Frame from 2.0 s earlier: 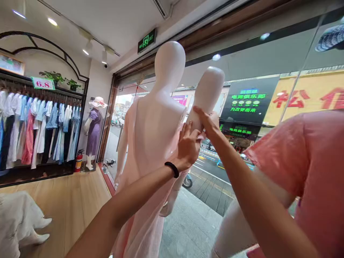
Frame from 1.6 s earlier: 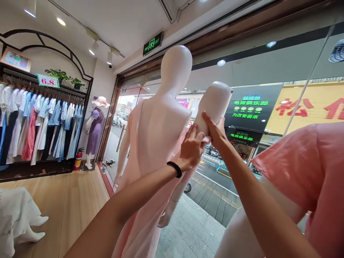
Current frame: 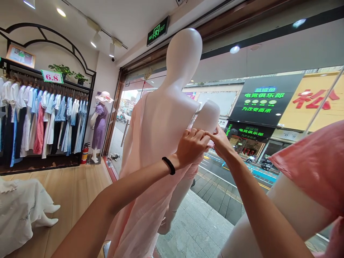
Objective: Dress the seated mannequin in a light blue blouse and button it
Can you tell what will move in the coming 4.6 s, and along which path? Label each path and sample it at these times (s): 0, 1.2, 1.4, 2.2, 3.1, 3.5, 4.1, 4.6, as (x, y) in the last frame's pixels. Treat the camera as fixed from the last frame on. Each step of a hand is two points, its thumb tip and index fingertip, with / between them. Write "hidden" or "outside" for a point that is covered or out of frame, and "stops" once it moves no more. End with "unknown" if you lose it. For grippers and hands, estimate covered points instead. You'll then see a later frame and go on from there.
white mannequin arm: (188, 171) (174, 162) stops
light pink dress: (146, 204) (145, 192) (147, 193) (150, 152) (135, 149) (142, 149) (141, 148) (138, 144)
left hand: (209, 142)/(204, 139) (147, 95)/(145, 98) (147, 92)/(145, 96) (145, 71)/(142, 76) (144, 95)/(141, 100) (141, 78)/(138, 83) (139, 73)/(138, 80) (137, 74)/(137, 81)
right hand: (199, 131)/(204, 123) (196, 144)/(199, 141) unknown

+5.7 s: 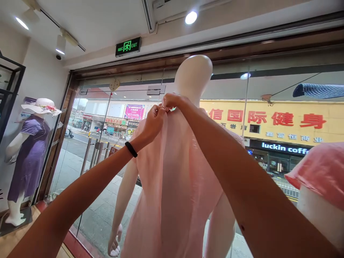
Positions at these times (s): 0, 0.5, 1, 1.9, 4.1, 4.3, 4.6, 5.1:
light pink dress: (180, 204) (163, 200) (165, 200) (176, 209) (172, 211) (171, 208) stops
left hand: (165, 105)/(164, 113) (168, 113)/(164, 122) (166, 116)/(164, 124) (171, 107)/(170, 113) outside outside outside outside

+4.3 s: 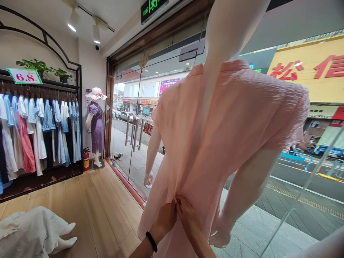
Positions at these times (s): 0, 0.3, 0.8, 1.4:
right hand: (180, 202)/(175, 199) (184, 204)/(176, 198) (188, 193)/(179, 189) (204, 147)/(199, 147)

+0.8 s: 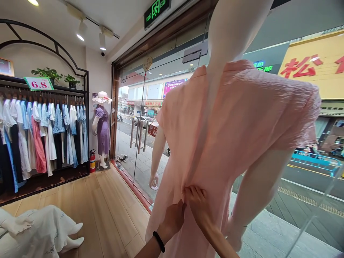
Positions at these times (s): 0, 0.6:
light pink dress: (202, 168) (198, 175)
left hand: (183, 203)/(184, 206) (184, 209)/(185, 213)
right hand: (194, 195)/(185, 191) (209, 148)/(205, 148)

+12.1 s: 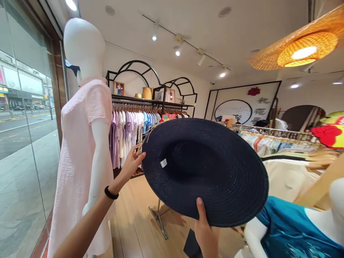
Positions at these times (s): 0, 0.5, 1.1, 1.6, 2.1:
navy wide-brimmed hat: (203, 171) (176, 101) (145, 25) outside (85, 27)
left hand: (147, 152)/(143, 145) (144, 113)/(136, 94) (119, 25)/(127, 12) (82, 35)/(85, 9) (73, 44)/(81, 24)
right hand: (195, 204)/(198, 199) (180, 123)/(190, 118) (138, 61)/(139, 38) (110, 36)/(109, 24) (108, 48)/(112, 51)

